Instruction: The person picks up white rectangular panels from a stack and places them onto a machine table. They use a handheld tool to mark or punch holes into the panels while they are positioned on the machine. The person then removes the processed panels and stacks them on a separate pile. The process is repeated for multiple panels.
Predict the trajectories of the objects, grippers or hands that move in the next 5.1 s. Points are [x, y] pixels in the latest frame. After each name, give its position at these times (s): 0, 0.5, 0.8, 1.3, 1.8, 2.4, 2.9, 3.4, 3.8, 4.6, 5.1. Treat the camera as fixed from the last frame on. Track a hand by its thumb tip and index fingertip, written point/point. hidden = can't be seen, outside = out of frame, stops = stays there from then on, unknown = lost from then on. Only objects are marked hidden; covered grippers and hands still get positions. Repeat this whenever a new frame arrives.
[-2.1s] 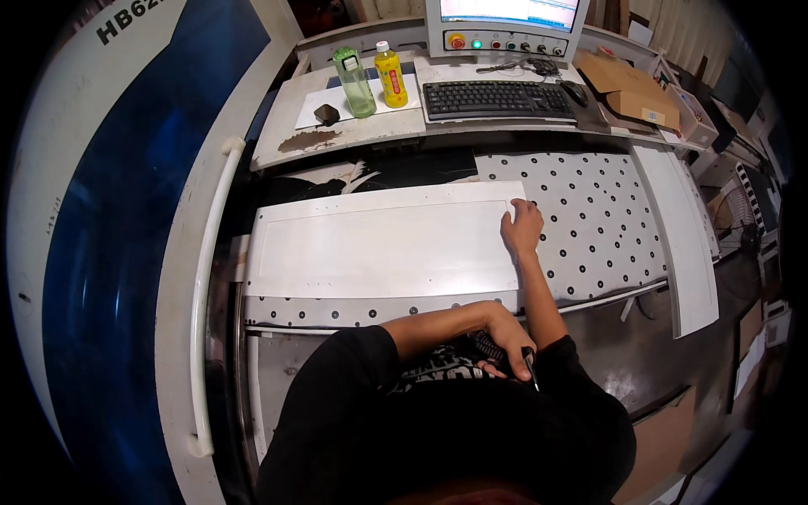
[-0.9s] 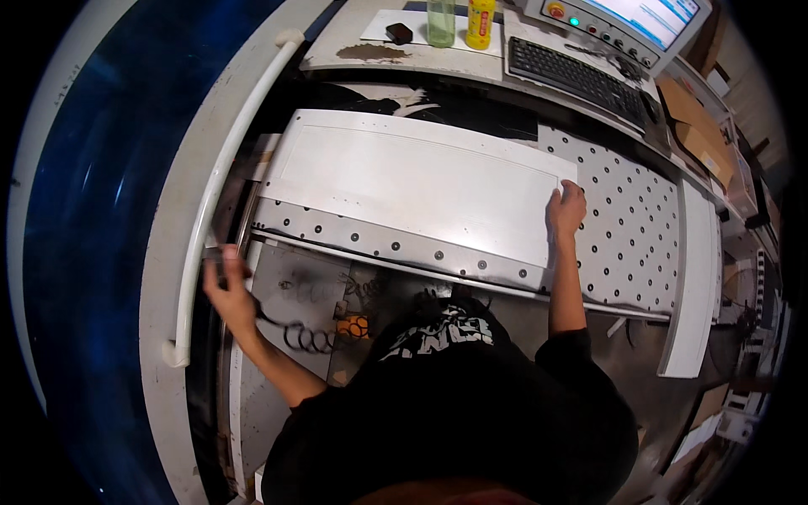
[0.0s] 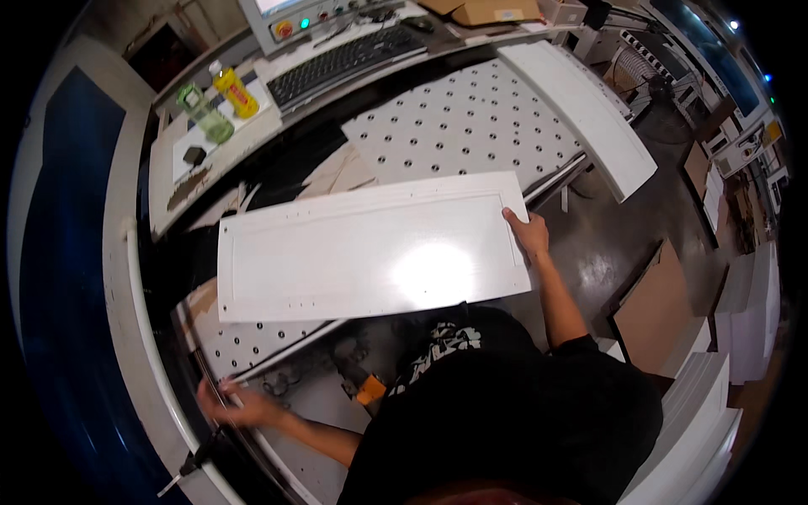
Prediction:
white door panel with drilled holes: [376, 252] [559, 182] [617, 172] [629, 143] [599, 116] [580, 108] [566, 88] [566, 88] [566, 88] hidden hidden
left hand: [233, 370]/[209, 380] [477, 261]/[504, 226] [543, 190]/[575, 184] [562, 159]/[573, 136] [515, 187]/[509, 169] [520, 182]/[515, 164] [340, 255]/[299, 262] [295, 269]/[259, 280] [272, 289]/[240, 299] [344, 300]/[320, 305] [455, 425]/[441, 451]
right hand: [511, 212]/[523, 223] [634, 194]/[635, 207] [670, 258]/[663, 269] [657, 235]/[655, 240] [641, 182]/[642, 189] [642, 171]/[646, 183] [498, 186]/[500, 163] [387, 243]/[373, 215] [363, 259]/[344, 238] [362, 250]/[345, 243] [406, 295]/[402, 302]

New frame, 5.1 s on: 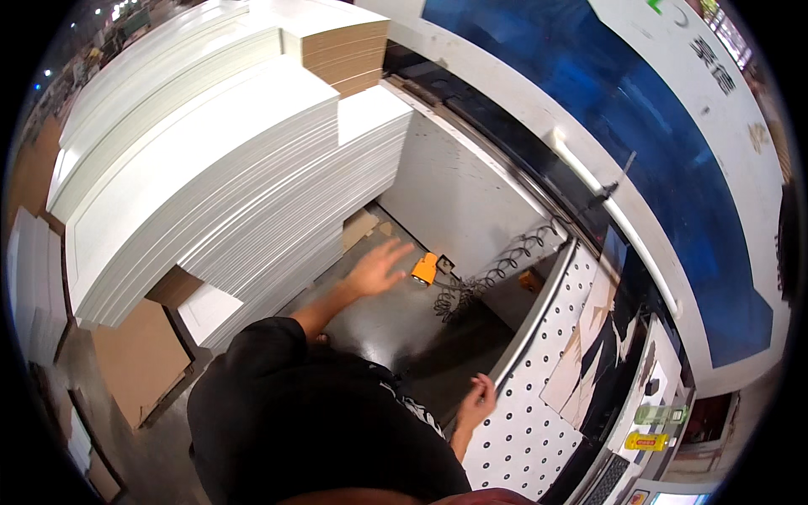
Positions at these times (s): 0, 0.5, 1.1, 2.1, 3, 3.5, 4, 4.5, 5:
white door panel: [158, 78] [158, 78] [153, 83] [182, 205] [209, 243] [358, 231] [496, 393] [532, 413] [592, 353]
left hand: [403, 276]/[410, 247] [241, 174]/[245, 143] [173, 94]/[167, 80] [192, 278]/[194, 236] [188, 320]/[193, 308] [304, 300]/[310, 277] [456, 360]/[458, 363] [515, 374]/[502, 369] [572, 319]/[577, 302]
right hand: [479, 384]/[479, 376] [369, 370]/[370, 372] [381, 357]/[380, 363] [429, 222]/[404, 225] [422, 246]/[418, 248] [509, 410]/[502, 400] outside outside [512, 446]/[516, 462]

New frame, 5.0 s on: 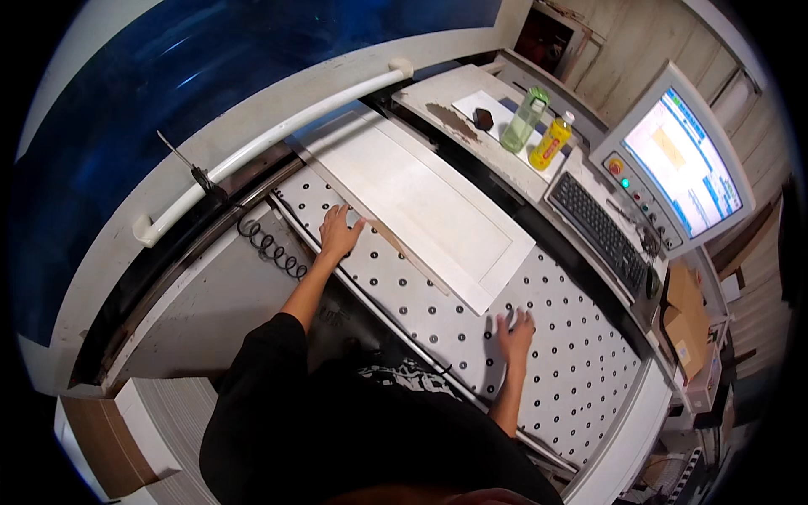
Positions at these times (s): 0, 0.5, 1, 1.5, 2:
white door panel: [414, 202] [410, 194] [417, 182] [421, 180] [427, 183]
left hand: [366, 220]/[347, 205] [387, 206]/[349, 187] [375, 188]/[338, 169] [365, 180]/[337, 164] [360, 180]/[334, 164]
right hand: [499, 318]/[518, 308] [478, 301]/[493, 295] [463, 276]/[481, 269] [431, 293]/[468, 258] [438, 288]/[463, 261]

